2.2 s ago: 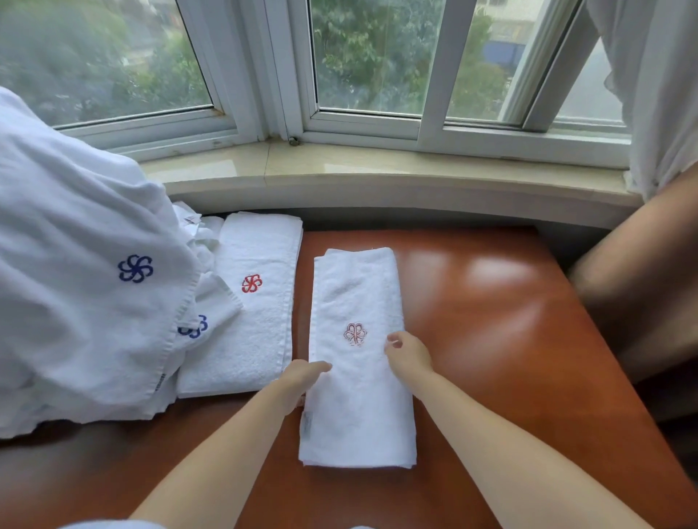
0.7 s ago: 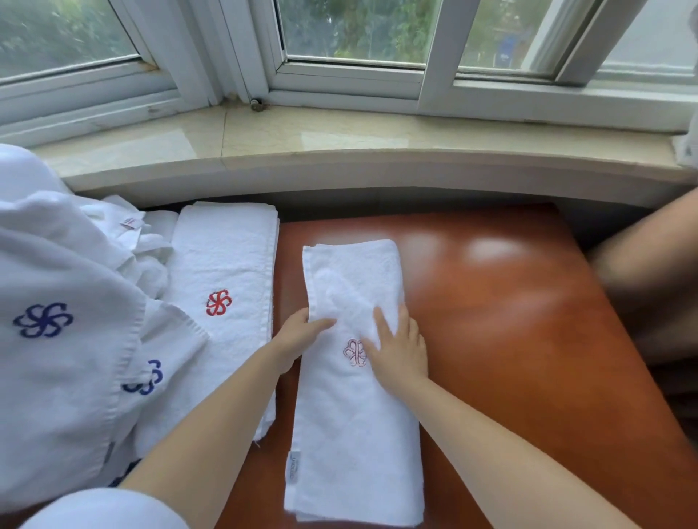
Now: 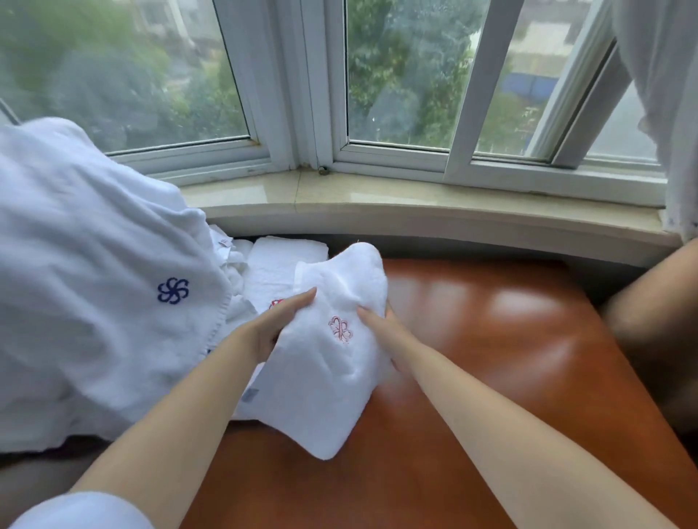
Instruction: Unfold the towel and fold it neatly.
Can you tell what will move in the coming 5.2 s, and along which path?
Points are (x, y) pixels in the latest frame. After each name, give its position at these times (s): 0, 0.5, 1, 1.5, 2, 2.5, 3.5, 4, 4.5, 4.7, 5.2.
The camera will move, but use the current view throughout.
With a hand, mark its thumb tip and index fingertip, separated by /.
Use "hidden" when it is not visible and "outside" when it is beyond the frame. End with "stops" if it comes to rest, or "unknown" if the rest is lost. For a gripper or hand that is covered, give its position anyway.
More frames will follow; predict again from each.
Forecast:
white towel with pale red flower outline: (325, 349) (261, 282) (266, 288) (266, 307) (281, 309) stops
white towel with blue flower: (125, 305) (125, 305) (125, 305) (125, 305) (125, 305) (125, 305) (125, 305) (93, 304) (145, 326) (175, 328) (274, 323)
crumpled white towel with blue flower: (215, 355) (215, 355) (215, 355) (215, 355) (234, 359) (225, 339) (197, 348) stops
left hand: (318, 292)/(331, 313) (250, 222)/(253, 218) (250, 295)/(243, 282) (212, 347)/(237, 335) (231, 354)/(249, 307) (175, 287)/(194, 286) (83, 273)/(52, 226) (20, 230)/(17, 208) (41, 321)/(25, 257) (64, 326)/(66, 314) (215, 282)/(211, 276)
right hand: (354, 307)/(364, 286) (288, 238)/(307, 221) (273, 315)/(300, 295) (281, 361)/(306, 324) (274, 374)/(269, 354) (283, 322)/(292, 301) (238, 326)/(220, 322) (109, 327)/(143, 267) (159, 290)/(175, 287) (190, 287)/(198, 287) (300, 289)/(314, 290)

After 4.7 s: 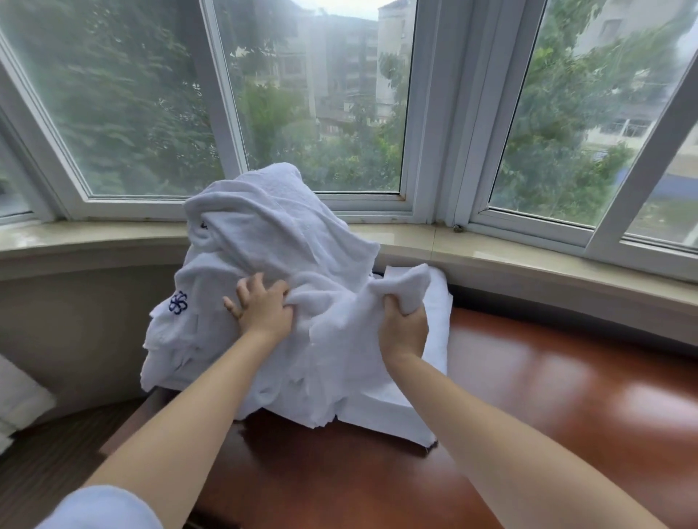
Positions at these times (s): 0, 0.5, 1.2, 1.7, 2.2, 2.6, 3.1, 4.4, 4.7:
white towel with blue flower: (349, 327) (433, 345) (550, 380) (531, 408) (548, 470) (570, 454) (625, 285) (586, 463) (584, 493)
left hand: (285, 303)/(285, 296) (406, 294)/(404, 288) (523, 342)/(512, 350) (494, 439)/(494, 417) (511, 448)/(494, 456) (543, 401)/(546, 410) (552, 258)/(571, 250) (521, 419)/(501, 410) (538, 470)/(477, 478)
right hand: (388, 293)/(387, 296) (473, 317)/(483, 322) (653, 353)/(675, 324) (564, 476)/(560, 460) (578, 442)/(559, 449) (595, 411)/(589, 414) outside outside/(681, 475) outside

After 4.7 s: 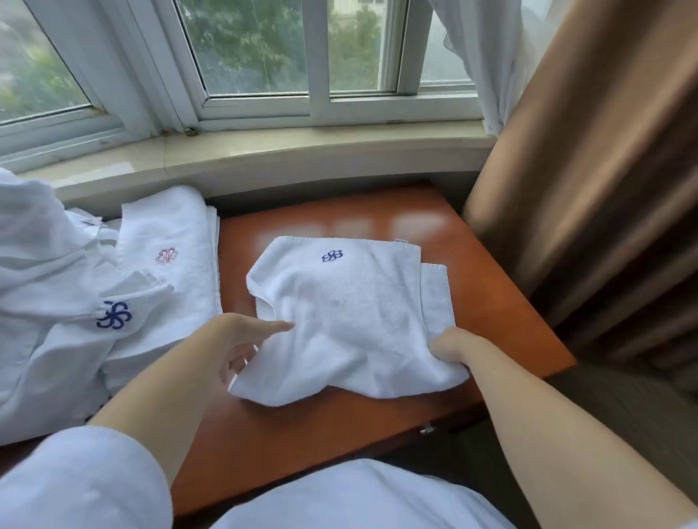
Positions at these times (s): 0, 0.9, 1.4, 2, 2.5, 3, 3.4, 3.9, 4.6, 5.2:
white towel with blue flower: (347, 319) (333, 316) (314, 287) (314, 278) (322, 294) (326, 290) (324, 288) (324, 286) (322, 297) (326, 289)
left hand: (295, 326)/(264, 360) (298, 273)/(290, 266) (247, 242)/(250, 256) (259, 234)/(256, 219) (295, 303)/(290, 301) (338, 291)/(304, 262) (308, 296)/(304, 268) (222, 241)/(224, 242) (237, 272)/(239, 277) (248, 294)/(248, 292)
right hand: (437, 343)/(441, 351) (391, 270)/(397, 265) (356, 237)/(360, 224) (356, 219)/(350, 210) (376, 266)/(371, 267) (369, 238)/(365, 245) (372, 236)/(368, 239) (386, 201)/(380, 207) (360, 219)/(356, 223) (379, 217)/(378, 218)

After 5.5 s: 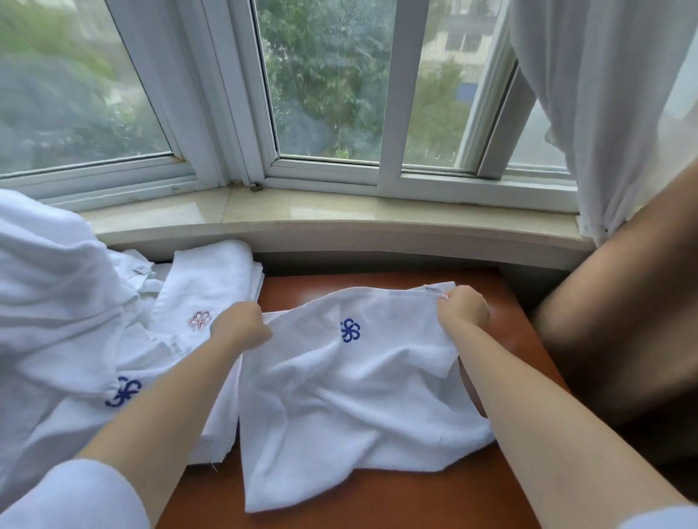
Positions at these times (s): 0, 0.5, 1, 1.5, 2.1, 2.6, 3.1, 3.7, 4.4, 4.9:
white towel with blue flower: (354, 387) (370, 295) (364, 353) (362, 341) (381, 230) (378, 379) (378, 373) (374, 358) (380, 321) (376, 409)
left hand: (257, 333)/(255, 332) (184, 234)/(192, 243) (162, 243)/(164, 250) (197, 243)/(203, 245) (209, 153)/(220, 141) (242, 377)/(260, 373) (255, 326)/(266, 328) (283, 307)/(286, 307) (268, 295)/(278, 292) (248, 404)/(274, 396)
right hand: (452, 298)/(449, 307) (548, 242)/(532, 235) (555, 240)/(544, 234) (520, 240)/(519, 260) (575, 179)/(566, 185) (535, 373)/(527, 368) (532, 346)/(525, 345) (486, 321)/(487, 323) (494, 311)/(496, 297) (533, 300)/(528, 285)

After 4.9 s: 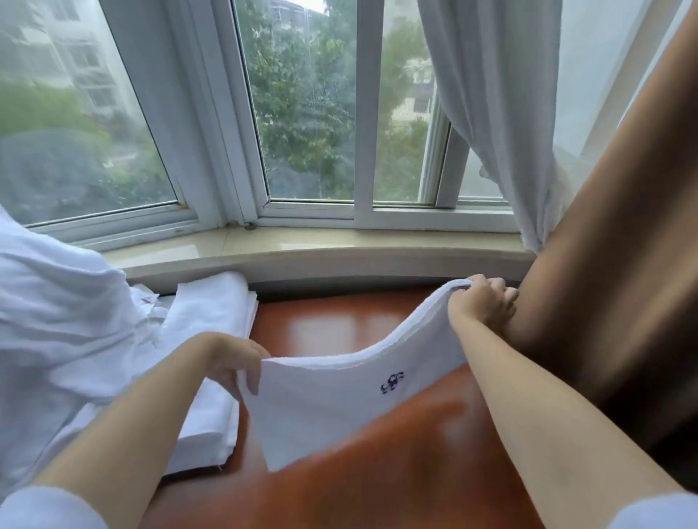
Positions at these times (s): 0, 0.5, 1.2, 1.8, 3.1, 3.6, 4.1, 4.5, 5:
white towel with blue flower: (358, 390) (323, 374) (322, 377) (331, 358) (162, 355) (169, 322) (187, 331) (186, 338) (159, 351)
left hand: (249, 391)/(270, 386) (227, 440)/(249, 439) (281, 368)/(273, 365) (326, 321)/(325, 325) (126, 267)/(132, 266) (152, 274)/(155, 274) (168, 298)/(174, 303) (175, 317)/(177, 295) (139, 358)/(151, 345)
right hand: (476, 292)/(472, 282) (412, 293)/(407, 287) (365, 318)/(373, 311) (374, 322)/(379, 309) (234, 261)/(216, 245) (222, 266)/(216, 252) (232, 297)/(230, 288) (223, 316)/(233, 300) (175, 389)/(197, 355)

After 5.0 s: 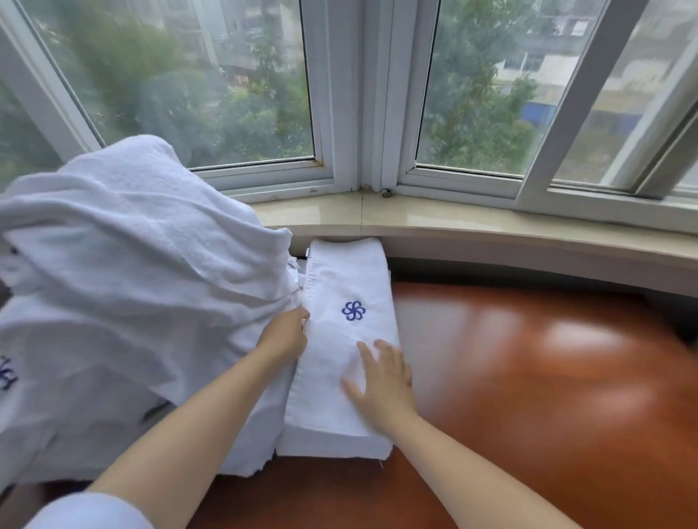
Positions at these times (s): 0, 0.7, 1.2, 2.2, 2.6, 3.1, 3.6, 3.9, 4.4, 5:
white towel with red flower: (153, 256) (153, 256) (153, 256) (153, 256) (153, 256) (185, 264) (208, 286) (246, 285) (289, 336) (422, 367)
crumpled white towel with blue flower: (256, 431) (293, 382) (283, 394) (250, 401) (258, 429) (258, 429) (258, 429) (258, 429) (258, 429) hidden
left hand: (300, 331)/(307, 317) (286, 365)/(287, 371) (277, 394)/(312, 359) (280, 358)/(283, 335) (239, 318)/(257, 310) (166, 250)/(165, 237) (187, 244)/(183, 248) (204, 283)/(195, 288) (266, 295)/(272, 322) (444, 405)/(445, 372)
right hand: (342, 374)/(357, 338) (380, 337)/(375, 323) (369, 338)/(362, 322) (329, 409)/(329, 394) (325, 341)/(320, 317) (233, 288)/(246, 252) (254, 251)/(246, 254) (320, 250)/(308, 246) (294, 363)/(302, 318) (485, 292)/(478, 292)

